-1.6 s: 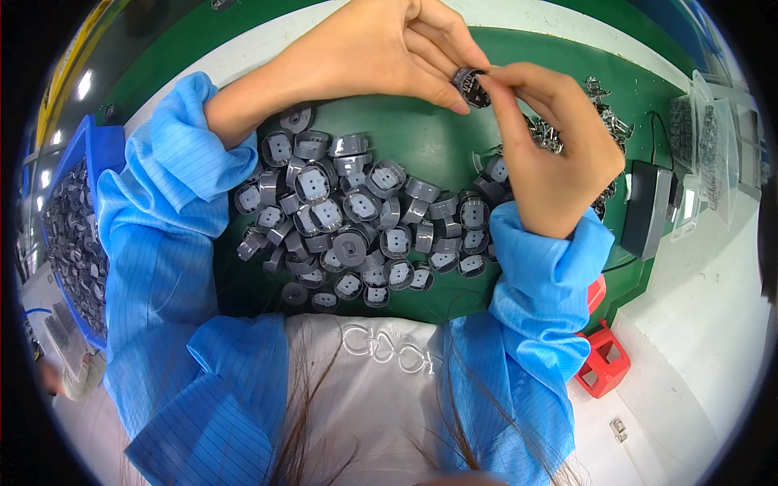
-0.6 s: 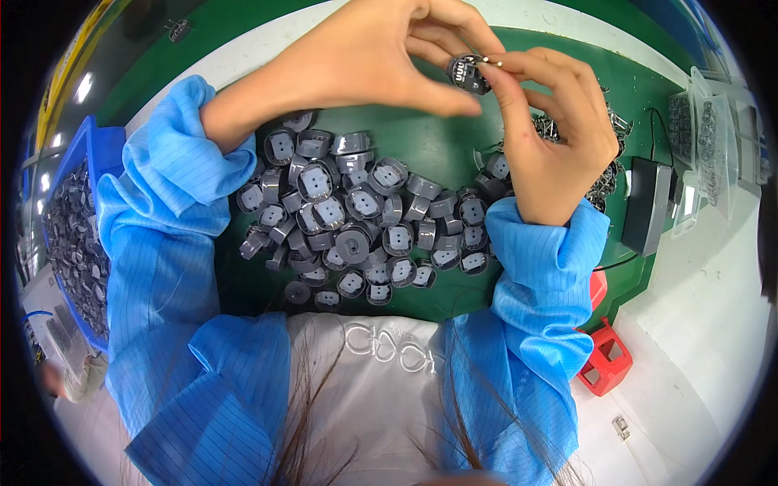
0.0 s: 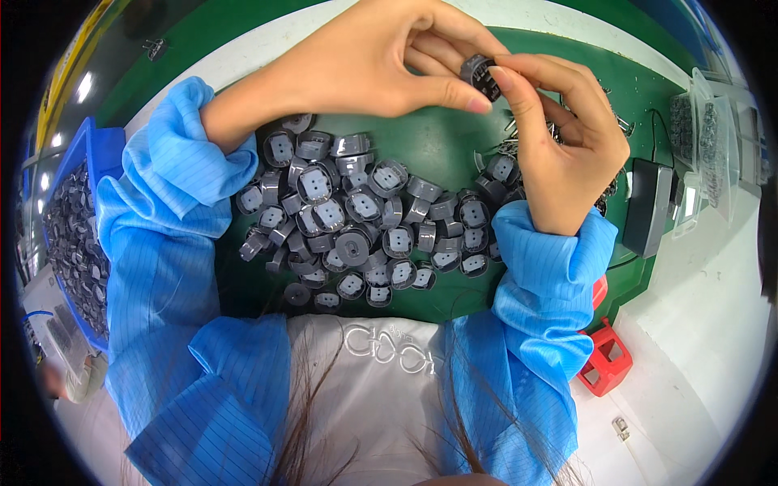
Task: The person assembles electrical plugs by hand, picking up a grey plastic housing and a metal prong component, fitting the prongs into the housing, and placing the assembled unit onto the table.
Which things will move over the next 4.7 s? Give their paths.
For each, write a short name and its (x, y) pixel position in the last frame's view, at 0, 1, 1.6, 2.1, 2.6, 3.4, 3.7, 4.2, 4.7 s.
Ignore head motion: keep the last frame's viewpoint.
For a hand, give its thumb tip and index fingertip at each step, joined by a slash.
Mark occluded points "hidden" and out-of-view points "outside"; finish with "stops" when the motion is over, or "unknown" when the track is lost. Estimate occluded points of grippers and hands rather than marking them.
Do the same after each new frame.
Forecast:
grey plastic plug housing: (478, 75) (468, 74) (477, 54) (481, 76) (483, 74) (488, 71) (493, 78) hidden hidden
metal prong component: (490, 81) (469, 73) (477, 55) (497, 79) (499, 75) (500, 71) (505, 96) hidden hidden
grey plastic plug housing: (388, 179) (388, 179) (388, 179) (388, 179) (388, 179) (388, 179) (388, 179) (388, 179) (396, 162)
left hand: (482, 110)/(503, 70) (471, 120)/(485, 64) (469, 77)/(484, 38) (469, 97)/(493, 62) (467, 112)/(487, 76) (480, 105)/(491, 73) (472, 104)/(520, 83) outside (390, 202)/(417, 169)
right hand: (501, 75)/(511, 52) (479, 94)/(479, 52) (479, 83)/(497, 27) (502, 73)/(509, 58) (506, 72)/(508, 59) (491, 68)/(511, 38) (482, 85)/(485, 44) (539, 114)/(547, 85) (531, 87)/(519, 60)

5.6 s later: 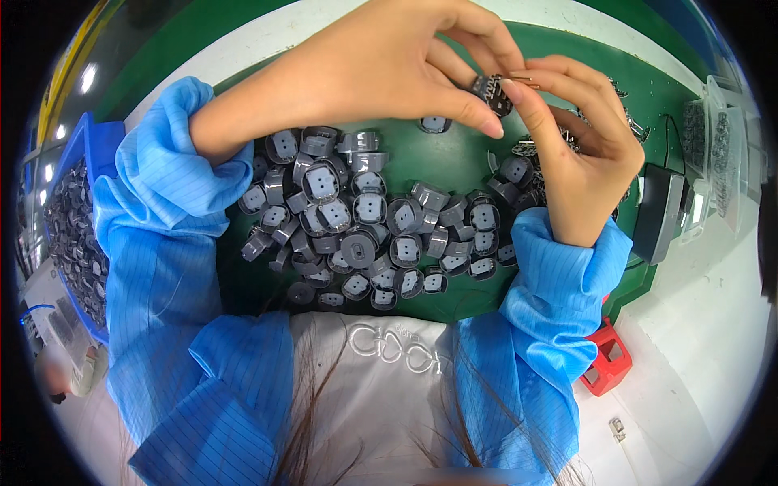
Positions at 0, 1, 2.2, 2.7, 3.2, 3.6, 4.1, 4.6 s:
grey plastic plug housing: (490, 95) (487, 75) hidden hidden (208, 33) stops
metal prong component: (507, 87) (493, 94) hidden hidden (208, 33) stops
grey plastic plug housing: (434, 123) (434, 123) (463, 125) (484, 100) (488, 118) (486, 98) hidden hidden
metal prong component: hidden hidden (541, 101) (503, 97) (506, 114) (493, 100) hidden hidden
left hand: (488, 120)/(507, 80) (485, 94)/(501, 62) (447, 139)/(485, 97) (483, 137)/(501, 88) (469, 149)/(511, 109) (475, 128)/(495, 93) (438, 2)/outside outside
right hand: (509, 90)/(517, 73) (487, 88)/(494, 47) (540, 89)/(544, 78) (510, 95)/(517, 77) (522, 108)/(530, 92) (504, 101)/(521, 50) (602, 85)/(602, 61) (585, 106)/(591, 94)

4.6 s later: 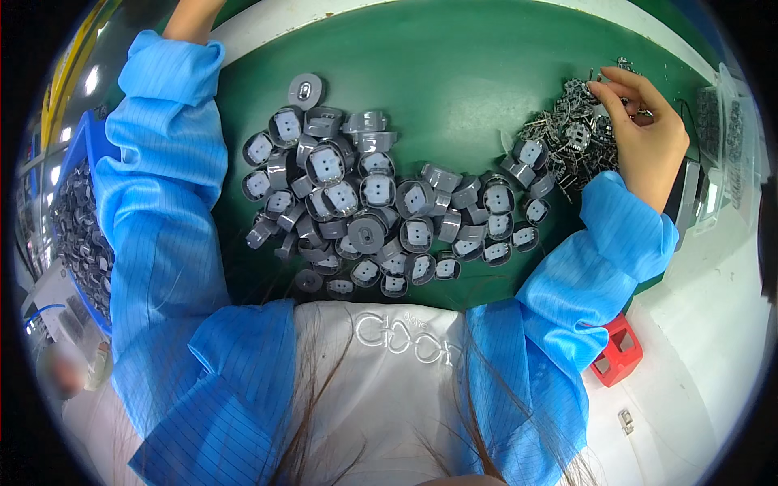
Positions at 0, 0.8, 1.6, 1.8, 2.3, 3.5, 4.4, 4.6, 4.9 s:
grey plastic plug housing: (367, 122) (451, 56) (494, 75) (489, 75) (489, 59) hidden hidden hidden (206, 16)
metal prong component: hidden (502, 93) (506, 79) (498, 78) (500, 72) hidden hidden hidden (206, 16)
grey plastic plug housing: hidden hidden hidden hidden hidden (453, 64) (479, 46) (462, 40) (434, 6)
left hand: outside (485, 70)/(495, 57) (493, 104)/(521, 56) (485, 101)/(505, 60) (479, 87)/(509, 66) (456, 101)/(468, 70) (487, 81)/(503, 52) (485, 86)/(487, 68) (510, 63)/(512, 51)
right hand: (600, 87)/(605, 75) (507, 86)/(514, 40) (521, 72)/(530, 49) (521, 74)/(528, 51) (475, 72)/(488, 9) (529, 78)/(536, 65) (510, 93)/(523, 50) (512, 101)/(529, 54) (518, 105)/(537, 51)

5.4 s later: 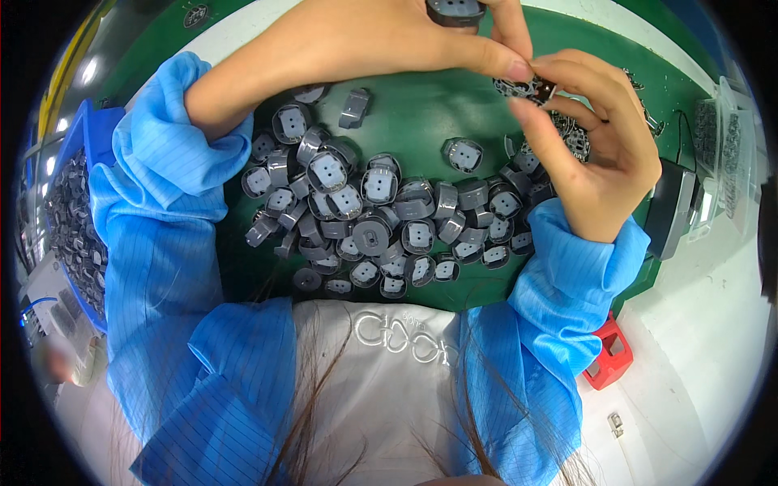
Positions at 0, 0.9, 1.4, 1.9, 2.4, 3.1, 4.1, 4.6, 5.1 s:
grey plastic plug housing: (455, 10) (474, 35) outside outside hidden hidden hidden hidden (517, 83)
metal prong component: (542, 91) (563, 114) (535, 100) (592, 129) (563, 68) (572, 66) (600, 84) (600, 84) (549, 87)
metal prong component: (512, 86) (535, 119) (516, 87) (514, 88) (475, 98) (420, 116) stops
left hand: (531, 95)/(527, 79) (516, 103)/(523, 107) (511, 149)/(522, 85) (522, 156)/(528, 81) (310, 336)/(340, 368) (292, 310)/(343, 357) (344, 350)/(433, 371) (367, 318)/(445, 323) (504, 122)/(547, 66)
right hand: (518, 110)/(547, 58) (527, 153)/(564, 76) (517, 125)/(548, 80) (543, 139)/(572, 125) (555, 78)/(579, 36) (557, 75)/(555, 58) (595, 80)/(608, 31) (598, 74)/(587, 34) (537, 85)/(546, 56)

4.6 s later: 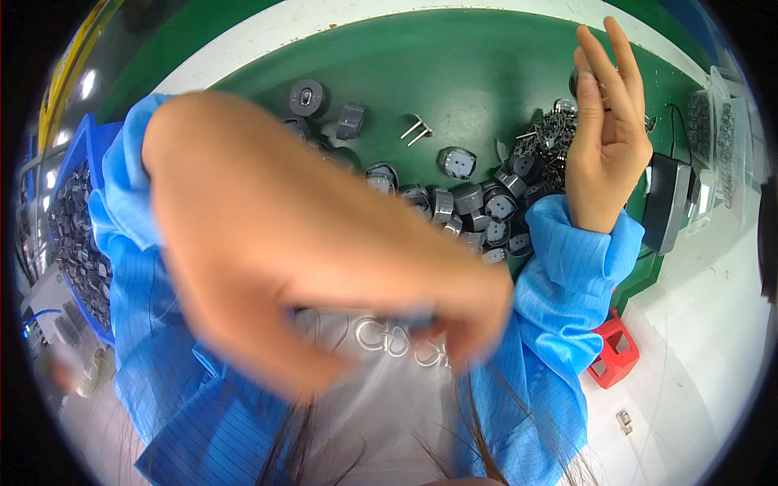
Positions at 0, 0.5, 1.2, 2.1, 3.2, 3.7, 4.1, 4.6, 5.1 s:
grey plastic plug housing: hidden (500, 87) (507, 74) (499, 73) hidden (109, 93) stops
metal prong component: (582, 83) (541, 87) (522, 86) (510, 88) hidden (109, 93) stops
metal prong component: (417, 129) (417, 129) (417, 129) (417, 129) (511, 81) (522, 79) (521, 82) (523, 84) (537, 84)
grey plastic plug housing: hidden hidden hidden hidden (446, 73) (491, 66) (491, 83) (490, 85) (502, 72)
left hand: (377, 309)/(451, 313) (498, 124)/(536, 70) (498, 103)/(518, 62) (482, 101)/(496, 59) (438, 107)/(440, 74) (479, 94)/(488, 62) (481, 115)/(489, 65) (481, 100)/(492, 71) (483, 88)/(504, 57)
right hand: (584, 75)/(573, 37) (527, 88)/(535, 60) (530, 92)/(539, 75) (503, 86)/(510, 30) (505, 89)/(507, 60) (517, 77)/(527, 60) (507, 80)/(522, 67) (507, 82)/(524, 71) (500, 83)/(531, 50)

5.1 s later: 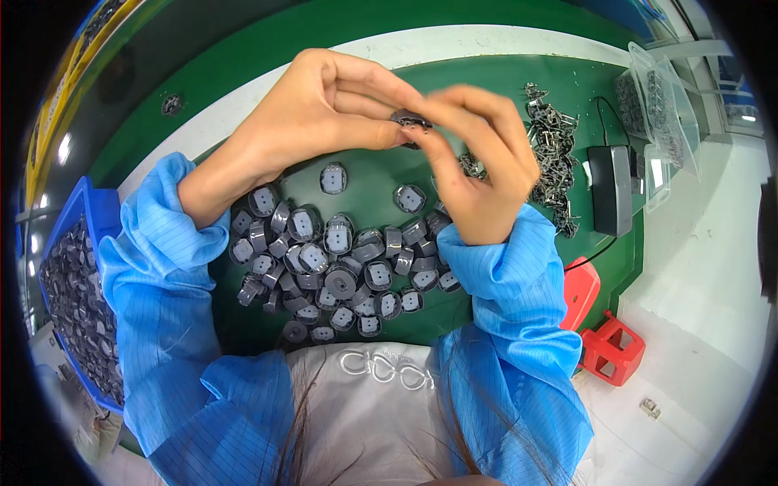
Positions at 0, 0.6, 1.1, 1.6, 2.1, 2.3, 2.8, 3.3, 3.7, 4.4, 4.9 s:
metal prong component: (412, 128) (415, 114) (426, 112) (385, 117) (394, 114) (389, 130) (425, 128) (409, 132) (409, 129) (292, 38) (255, 59)
grey plastic plug housing: (410, 120) (409, 106) (423, 112) (389, 131) (411, 121) (405, 126) (407, 117) (402, 132) (407, 121) (292, 38) (255, 59)
grey plastic plug housing: (333, 179) (333, 179) (333, 179) (333, 179) (333, 179) (333, 179) (333, 179) (333, 179) (333, 179) (333, 179) (346, 167)
left hand: (396, 138)/(412, 106) (401, 133)/(418, 95) (416, 136)/(435, 92) (378, 148)/(396, 119) (395, 144)/(411, 101) (389, 148)/(408, 107) (390, 137)/(405, 100) (390, 154)/(401, 122) (394, 140)/(404, 122) (283, 34)/(277, 25) (339, 183)/(363, 160)
right hand: (411, 130)/(424, 96) (425, 114)/(433, 81) (419, 135)/(444, 79) (402, 162)/(392, 121) (417, 144)/(431, 75) (399, 150)/(417, 92) (431, 124)/(441, 107) (427, 131)/(433, 118) (422, 124)/(420, 94) (528, 85)/(540, 76) (431, 119)/(438, 117)

